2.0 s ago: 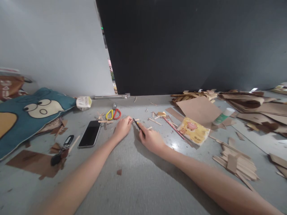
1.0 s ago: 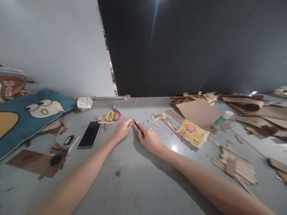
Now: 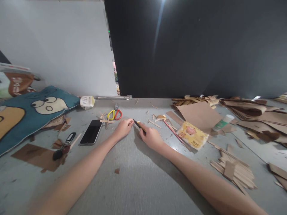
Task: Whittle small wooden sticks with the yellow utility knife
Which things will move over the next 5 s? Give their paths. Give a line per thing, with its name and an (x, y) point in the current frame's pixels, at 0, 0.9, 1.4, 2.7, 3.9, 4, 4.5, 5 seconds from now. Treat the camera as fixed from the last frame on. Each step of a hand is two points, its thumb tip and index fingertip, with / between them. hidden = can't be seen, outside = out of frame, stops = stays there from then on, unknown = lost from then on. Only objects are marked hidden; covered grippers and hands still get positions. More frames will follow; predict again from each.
small flat wooden stick: (136, 122) (136, 122) (137, 123) (136, 122) (126, 112) (125, 110) (128, 111) (128, 111)
left hand: (134, 122)/(134, 125) (134, 122)/(135, 125) (134, 123)/(135, 126) (133, 123)/(133, 125) (125, 114)/(124, 117) (123, 113)/(123, 116) (127, 115)/(128, 115) (127, 115)/(128, 115)

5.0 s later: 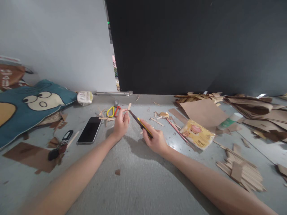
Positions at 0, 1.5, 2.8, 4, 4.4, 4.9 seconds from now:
small flat wooden stick: (129, 108) (134, 110) (136, 118) (134, 118) (136, 119) (136, 120)
left hand: (127, 112)/(128, 112) (131, 113)/(129, 116) (132, 119)/(132, 121) stops

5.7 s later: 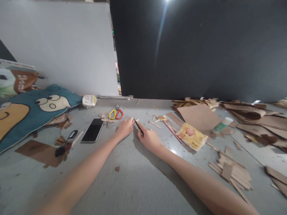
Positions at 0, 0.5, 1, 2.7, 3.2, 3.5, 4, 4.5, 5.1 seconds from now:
small flat wooden stick: (136, 121) (136, 122) (136, 122) (129, 113) stops
left hand: (133, 122)/(133, 123) (132, 121)/(132, 123) (132, 121)/(132, 123) (125, 114)/(127, 116) stops

